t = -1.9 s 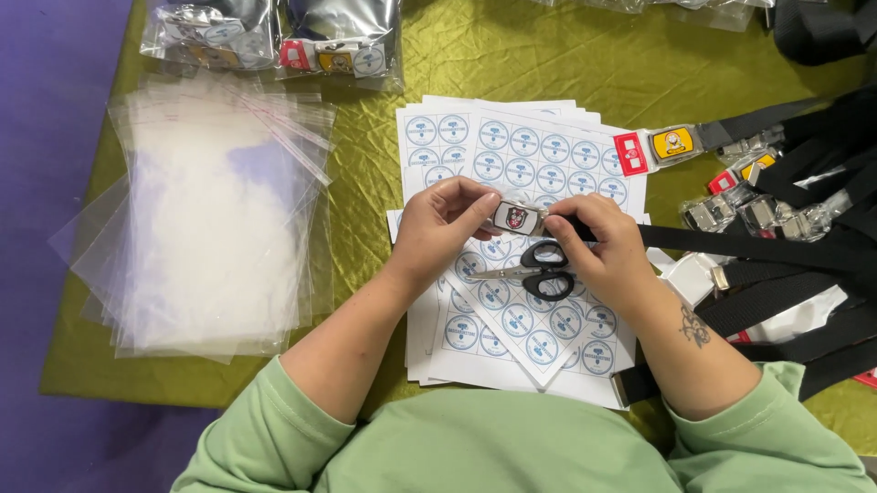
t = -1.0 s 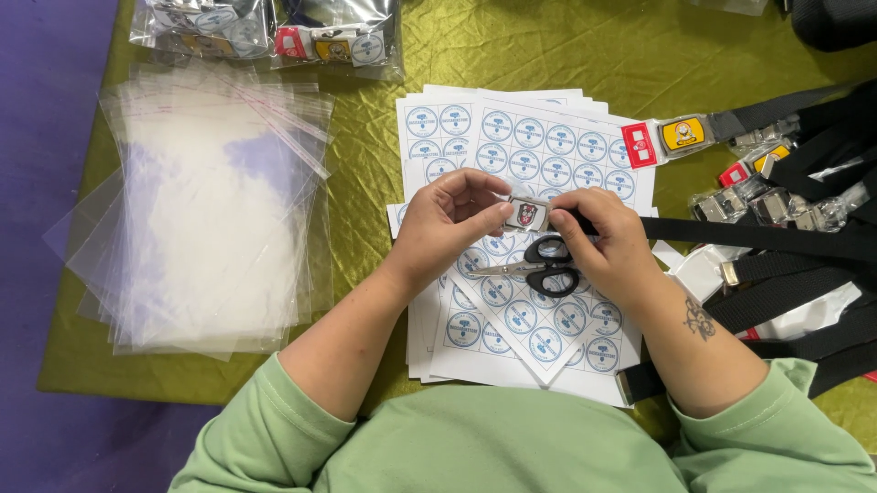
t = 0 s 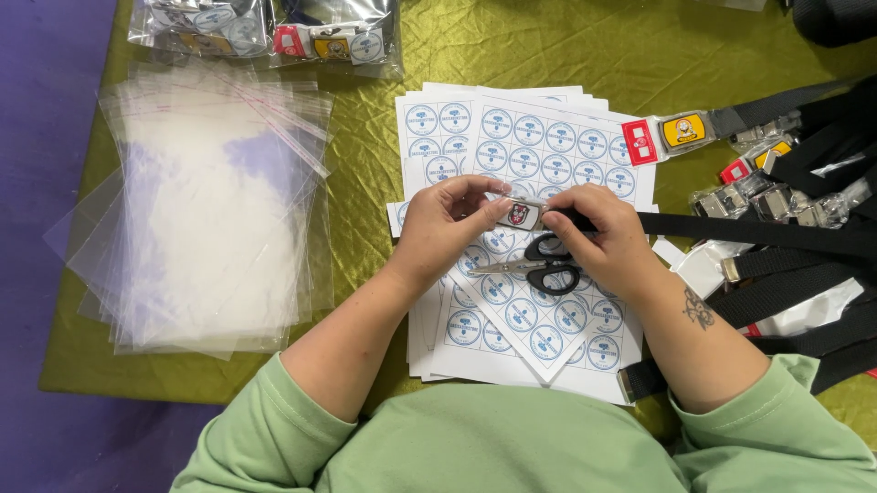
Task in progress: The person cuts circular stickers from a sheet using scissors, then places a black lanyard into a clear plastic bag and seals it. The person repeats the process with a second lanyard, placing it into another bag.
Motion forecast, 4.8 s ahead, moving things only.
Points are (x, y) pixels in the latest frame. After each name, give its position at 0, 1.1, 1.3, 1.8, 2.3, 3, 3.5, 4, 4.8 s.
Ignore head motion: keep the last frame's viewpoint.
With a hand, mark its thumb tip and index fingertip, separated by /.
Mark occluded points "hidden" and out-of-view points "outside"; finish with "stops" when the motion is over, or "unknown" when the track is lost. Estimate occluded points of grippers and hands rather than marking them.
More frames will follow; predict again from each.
black lanyard strap with white-faced metal buckle: (671, 225) (670, 225) (671, 224) (671, 225) (672, 228) (673, 242) stops
left hand: (512, 204)/(508, 192) (514, 201)/(515, 192) (509, 200)/(515, 191) (519, 229)/(516, 196) (498, 202)/(507, 168) (518, 203)/(519, 195) (518, 214)/(514, 207) (525, 233)/(518, 218) (518, 213)/(516, 213)
right hand: (548, 211)/(545, 207) (556, 212)/(546, 210) (556, 210)/(545, 208) (547, 218)/(538, 215) (553, 211)/(536, 189) (551, 218)/(537, 190) (540, 225)/(549, 198) (543, 224)/(556, 218) (547, 221)/(551, 218)

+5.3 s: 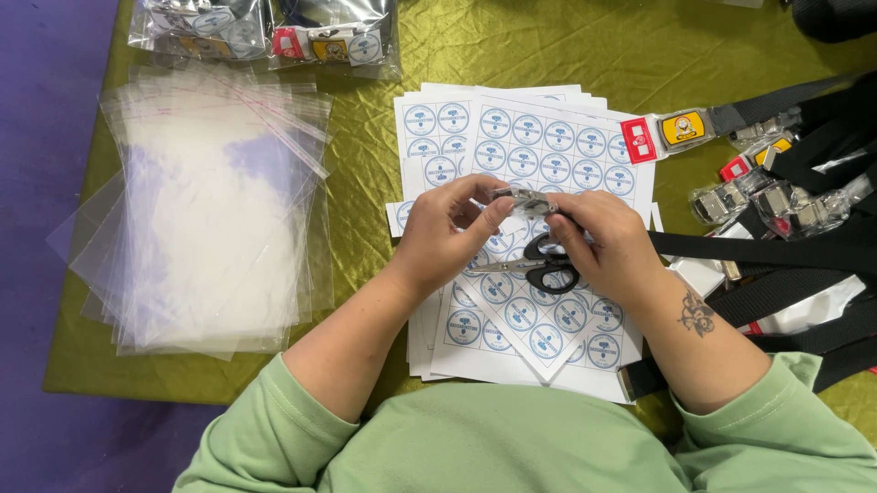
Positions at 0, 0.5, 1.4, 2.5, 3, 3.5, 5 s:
black lanyard strap with white-faced metal buckle: (671, 244) (672, 240) (664, 223) (662, 244) (658, 246) (663, 232) (558, 191)
left hand: (511, 201)/(508, 193) (522, 219)/(525, 188) (496, 209)/(510, 188) (531, 251)/(535, 212) (534, 260)/(513, 235) (508, 204)/(488, 201) (488, 181)/(490, 186)
right hand: (545, 213)/(540, 200) (535, 221)/(534, 193) (540, 218)/(537, 212) (535, 240)/(529, 230) (528, 245)/(530, 237) (552, 209)/(549, 202) (570, 195)/(568, 188)

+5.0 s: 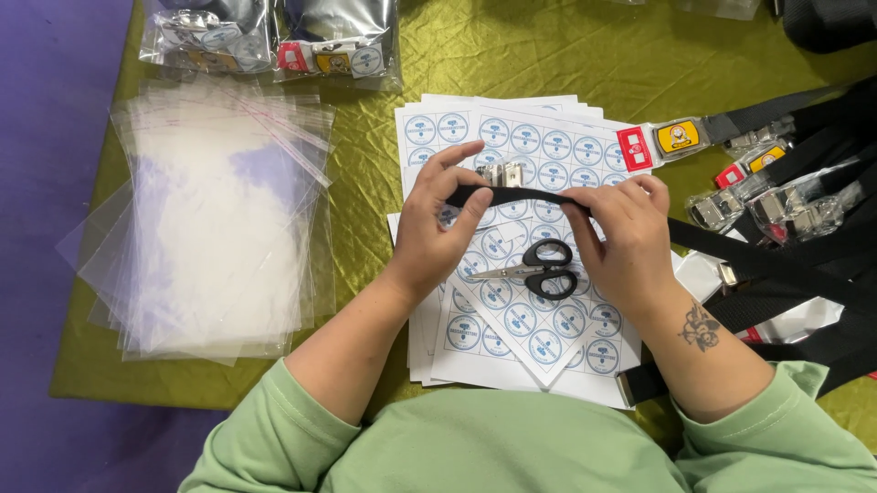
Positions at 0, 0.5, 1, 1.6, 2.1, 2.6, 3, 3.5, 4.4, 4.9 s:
black lanyard strap with white-faced metal buckle: (555, 197) (536, 223) (535, 184) (529, 230) (513, 200) (510, 196) (529, 227) (535, 183) (500, 218) (466, 179)
left hand: (487, 188)/(488, 192) (519, 226)/(512, 222) (410, 156)/(422, 177) (525, 229)/(515, 228) (469, 183)/(467, 203) (462, 184)/(474, 173) (527, 228)/(528, 224) (466, 180)/(467, 182) (481, 195)/(490, 224) (369, 156)/(394, 169)
right hand: (568, 201)/(565, 194) (542, 227)/(535, 218) (581, 191)/(576, 187) (541, 229)/(539, 225) (573, 201)/(568, 194) (571, 201)/(568, 195) (540, 231)/(539, 222) (608, 182)/(609, 178) (565, 220)/(561, 212) (580, 199)/(581, 199)

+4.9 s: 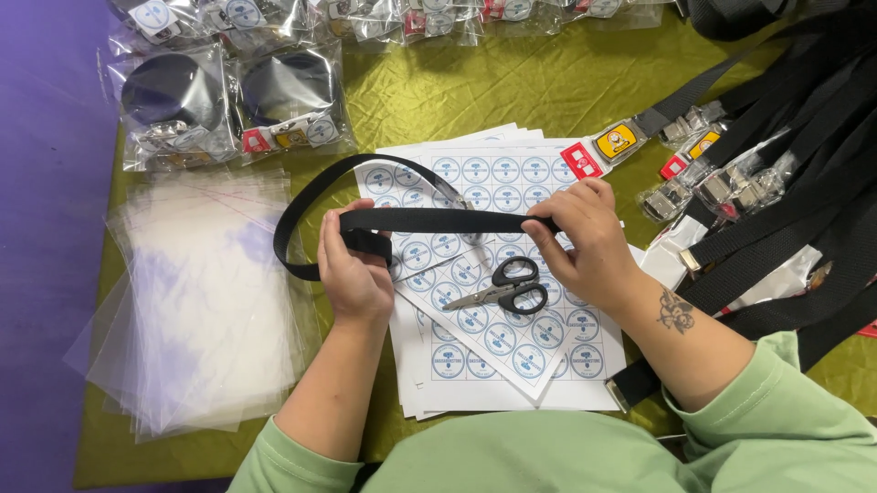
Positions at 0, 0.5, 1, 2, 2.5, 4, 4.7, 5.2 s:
black lanyard strap with white-faced metal buckle: (418, 220) (415, 213) (413, 202) (399, 257) (447, 199) (452, 200) (458, 211) (457, 212)
left hand: (329, 217)/(354, 223) (328, 217)/(349, 226) (328, 213)/(359, 236) (488, 280)/(481, 277) (472, 269)/(477, 258) (466, 266)/(474, 236) (463, 262)/(463, 240) (480, 277)/(451, 211)
right hand: (524, 219)/(526, 219) (533, 211)/(539, 210) (536, 212)/(539, 209) (553, 193)/(557, 158) (553, 194)/(531, 196) (539, 230)/(532, 242) (512, 244)/(495, 238) (518, 243)/(499, 245)

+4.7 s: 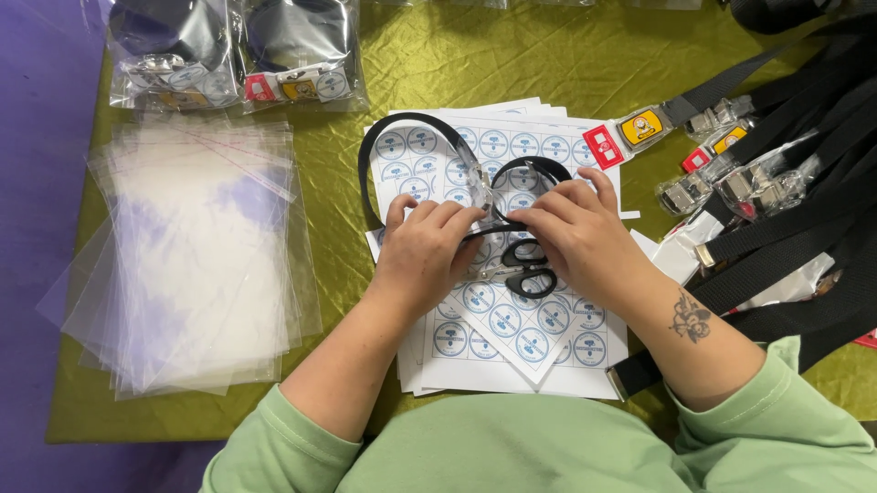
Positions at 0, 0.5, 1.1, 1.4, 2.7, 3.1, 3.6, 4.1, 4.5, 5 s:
left hand: (476, 238)/(478, 216) (492, 256)/(468, 184) (488, 251)/(469, 176) (492, 253)/(462, 175) (463, 243)/(472, 185) (477, 243)/(479, 201) (449, 232)/(466, 187) (462, 235)/(472, 206) (475, 235)/(484, 208) (455, 219)/(456, 172)
right hand: (530, 224)/(513, 216) (535, 224)/(517, 224) (547, 211)/(536, 213) (547, 207)/(537, 210) (534, 246)/(535, 239) (528, 243)/(505, 219) (522, 230)/(504, 223) (538, 227)/(526, 231) (510, 239)/(505, 227) (538, 233)/(527, 231)

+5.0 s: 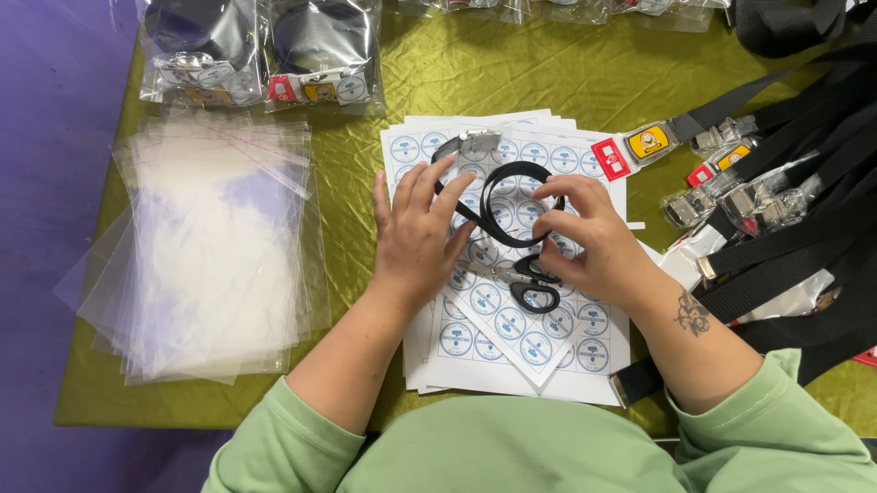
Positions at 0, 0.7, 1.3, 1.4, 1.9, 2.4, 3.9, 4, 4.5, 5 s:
black lanyard strap with white-faced metal buckle: (492, 194) (503, 203) (497, 198) (497, 197) (488, 219) (492, 216) (521, 201) (522, 201) (536, 188) (538, 186)
left hand: (466, 223)/(470, 178) (485, 244)/(490, 236) (455, 195)/(447, 166) (451, 191)/(452, 169) (468, 202)/(457, 176) (448, 188)/(468, 170) (512, 243)/(504, 200) (509, 245)/(503, 202) (482, 224)/(470, 181) (285, 176)/(227, 153)
right hand: (546, 240)/(536, 237) (551, 218)/(532, 211) (528, 242)/(520, 232) (528, 246)/(522, 233) (526, 266)/(518, 255) (533, 243)/(522, 226) (524, 244)/(527, 205) (520, 243)/(520, 206) (534, 234)/(524, 205) (530, 230)/(528, 205)

